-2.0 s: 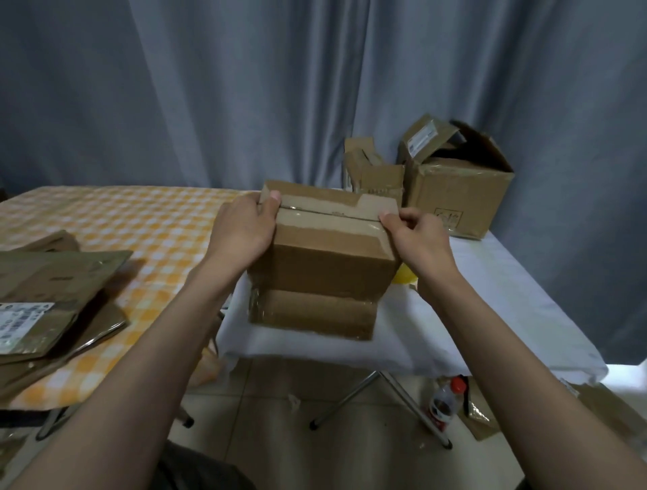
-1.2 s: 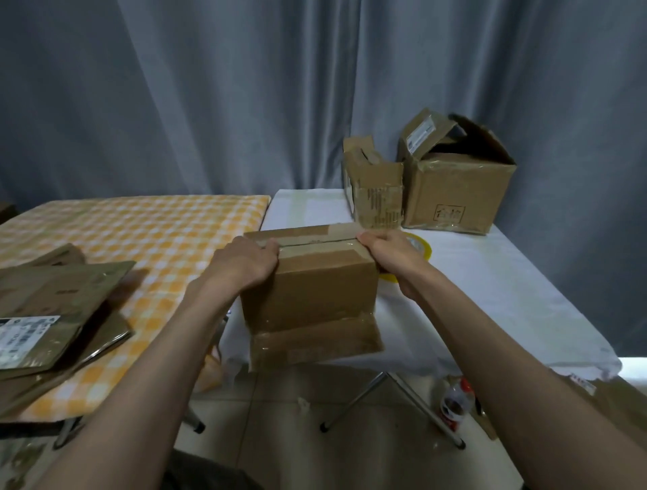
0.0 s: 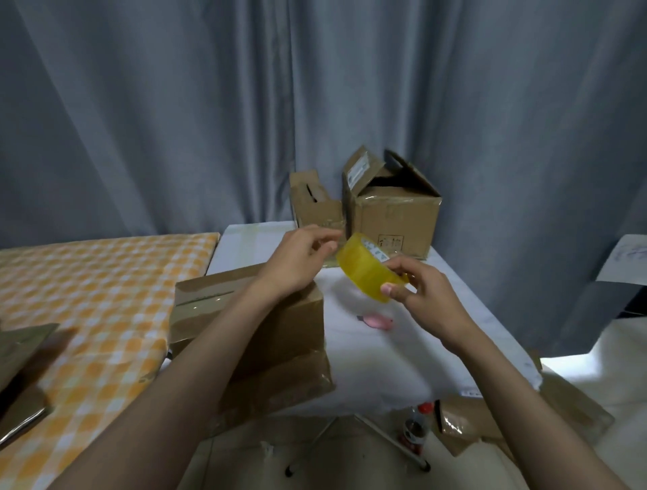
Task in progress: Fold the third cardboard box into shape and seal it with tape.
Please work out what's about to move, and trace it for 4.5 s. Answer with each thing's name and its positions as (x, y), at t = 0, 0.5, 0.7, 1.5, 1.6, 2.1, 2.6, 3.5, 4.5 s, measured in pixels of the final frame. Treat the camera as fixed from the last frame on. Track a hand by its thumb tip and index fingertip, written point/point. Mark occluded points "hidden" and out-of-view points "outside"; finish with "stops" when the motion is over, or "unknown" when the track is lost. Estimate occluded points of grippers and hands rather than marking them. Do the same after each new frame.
small brown cardboard box: (258, 333) (258, 333) (258, 333) (258, 333) (258, 333) (258, 333) (258, 333) (247, 334) (236, 331)
yellow tape roll: (370, 267) (377, 286) (382, 290) (404, 300) (404, 299) (394, 352) (351, 359) (336, 348) (332, 354)
small pink box cutter: (377, 321) (377, 321) (377, 321) (377, 321) (377, 321) (377, 321) (377, 321) (377, 321) (362, 295)
left hand: (332, 240)/(341, 230) (351, 250)/(362, 244) (354, 254)/(358, 248) (332, 262)/(333, 263) (336, 253)/(336, 255) (280, 222)/(283, 227) (288, 228)/(294, 232) (308, 273)/(302, 271) (339, 309)/(298, 266)
right hand: (382, 287)/(378, 275) (396, 298)/(385, 287) (398, 301)/(388, 294) (384, 273)/(397, 286) (387, 267)/(400, 282) (369, 300)/(362, 334) (334, 311)/(330, 327) (321, 309)/(315, 322) (365, 282)/(358, 283)

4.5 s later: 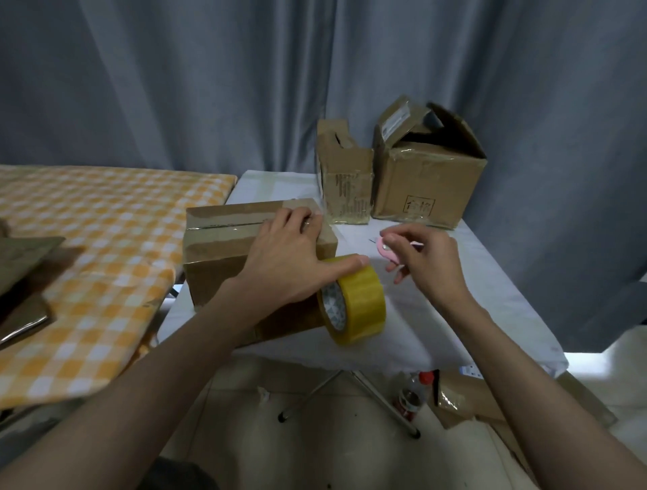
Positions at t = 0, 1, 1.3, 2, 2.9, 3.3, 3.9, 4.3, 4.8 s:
yellow tape roll: (352, 301) (353, 300) (353, 299) (354, 300) (378, 302) (378, 283) (373, 290) (378, 278) (390, 266)
small pink box cutter: (387, 250) (368, 242) (387, 273) hidden hidden hidden hidden hidden (368, 292)
left hand: (364, 257)/(320, 209) (366, 258)/(322, 210) (365, 257)/(322, 210) (370, 259)/(323, 213) (346, 242)/(320, 219) (339, 262)/(328, 212) (377, 246)/(371, 237) (364, 232)/(367, 237) (365, 199)/(362, 207)
right hand: (392, 235)/(384, 236) (367, 245)/(358, 242) (385, 277)/(387, 272) (342, 255)/(336, 260) (377, 253)/(375, 253) (388, 241)/(384, 238) (379, 239)/(373, 233) (365, 256)/(380, 218) (386, 237)/(398, 231)

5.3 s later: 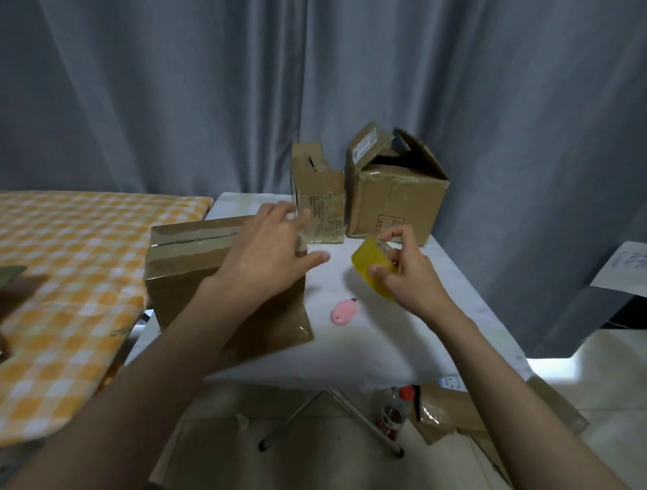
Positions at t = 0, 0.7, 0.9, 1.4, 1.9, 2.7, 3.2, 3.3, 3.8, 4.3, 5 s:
small brown cardboard box: (224, 285) (209, 299) (208, 299) (207, 300) (210, 300) (207, 303) (204, 305) (204, 305) (200, 302) (203, 291) (233, 267)
yellow tape roll: (377, 268) (392, 291) stops
left hand: (329, 251)/(308, 204) (291, 291)/(282, 249) (292, 296)/(282, 259) (290, 296)/(277, 256) (302, 257)/(289, 243) (294, 305)/(286, 242) (290, 305)/(287, 238) (288, 305)/(286, 237) (284, 291)/(287, 237) (209, 220)/(209, 221) (239, 283)/(230, 240)
right hand: (372, 268)/(381, 241) (322, 222)/(306, 217) (287, 219)/(270, 218) (291, 229)/(288, 241) (291, 239)/(286, 234) (294, 258)/(283, 245) (305, 304)/(288, 267) (302, 298)/(286, 269) (275, 269)/(273, 278) (272, 247)/(282, 239) (279, 216)/(266, 218)

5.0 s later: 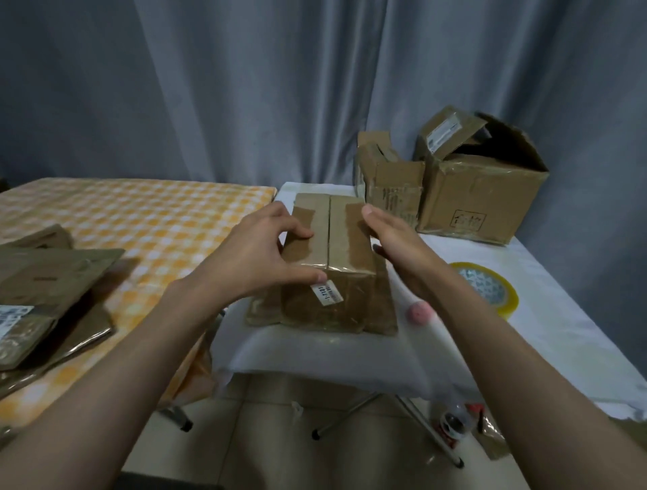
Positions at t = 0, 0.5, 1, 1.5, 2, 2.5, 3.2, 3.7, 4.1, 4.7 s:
small brown cardboard box: (326, 263) (337, 263) (346, 261) (346, 261) (346, 261) (346, 261) (346, 261) (346, 261) (326, 261) (330, 263)
yellow tape roll: (482, 291) (470, 293) (473, 265) (478, 276) (482, 281) (482, 291) (449, 278) (438, 296) (406, 300) (405, 304)
left hand: (328, 279)/(314, 233) (363, 253)/(335, 221) (438, 229)/(441, 204) (454, 238)/(461, 226) (438, 228)/(444, 236) (358, 210)/(343, 211) (287, 235)/(274, 244) (302, 253)/(268, 235) (363, 245)/(338, 225) (385, 263)/(340, 228)
right hand: (362, 209)/(348, 211) (459, 308)/(463, 301) (476, 284)/(470, 272) (470, 284)/(466, 272) (470, 270)/(468, 274) (481, 228)/(468, 269) (396, 219)/(449, 241) (387, 248)/(423, 264) (371, 237)/(395, 271) (411, 228)/(409, 266)

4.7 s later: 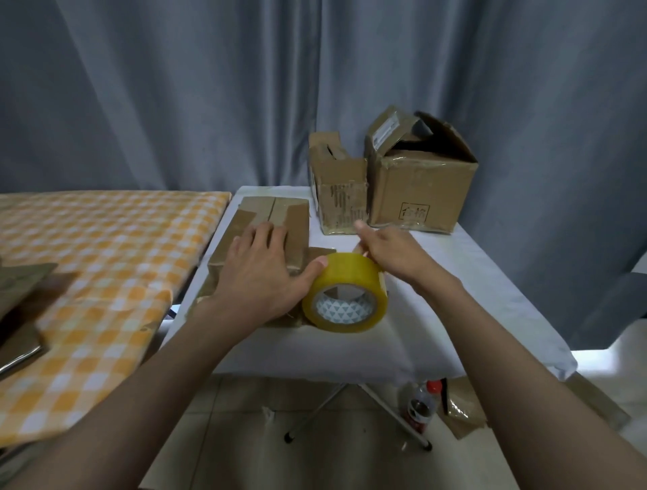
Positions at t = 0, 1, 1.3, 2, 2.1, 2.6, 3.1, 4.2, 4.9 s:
yellow tape roll: (345, 293) (346, 294) (346, 294) (352, 299) (352, 299) (351, 301) (360, 301) (365, 276) (360, 296)
small pink box cutter: hidden hidden (349, 225) (336, 233) (360, 248) (396, 292) stops
left hand: (323, 255)/(283, 225) (334, 258)/(273, 235) (338, 257)/(275, 233) (345, 263)/(275, 232) (346, 263)/(275, 231) (344, 253)/(278, 231) (310, 263)/(279, 231) (348, 247)/(353, 228) (368, 266)/(359, 254)
right hand: (351, 221)/(353, 257) (381, 271)/(379, 262) (348, 230)/(340, 221) (343, 233)/(328, 230) (358, 246)/(351, 242) (331, 248)/(331, 262) (356, 255)/(340, 262) (354, 260)/(362, 231) (359, 314)/(362, 285)

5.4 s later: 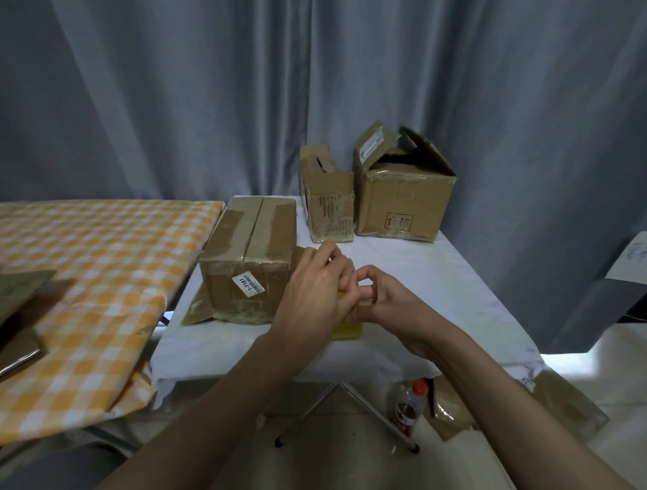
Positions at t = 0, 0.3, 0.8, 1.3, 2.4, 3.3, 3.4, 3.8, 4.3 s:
small brown cardboard box: (249, 260) (249, 260) (249, 260) (249, 260) (249, 260) (258, 261) stops
yellow tape roll: (347, 303) (345, 299) (335, 306) (352, 298) (382, 281) (356, 264) stops
left hand: (352, 279)/(343, 279) (355, 272)/(346, 262) (327, 267)/(330, 272) (332, 282)/(329, 279) (358, 254)/(354, 232) (239, 241)/(218, 250) (239, 242)/(223, 250) (215, 243)/(224, 252) (237, 263)/(218, 259)
right hand: (349, 317)/(351, 292) (343, 312)/(347, 287) (347, 317)/(337, 291) (360, 298)/(339, 268) (382, 271)/(370, 248) (288, 231)/(285, 227) (276, 246)/(277, 245) (290, 249)/(289, 246) (286, 265)/(284, 252)

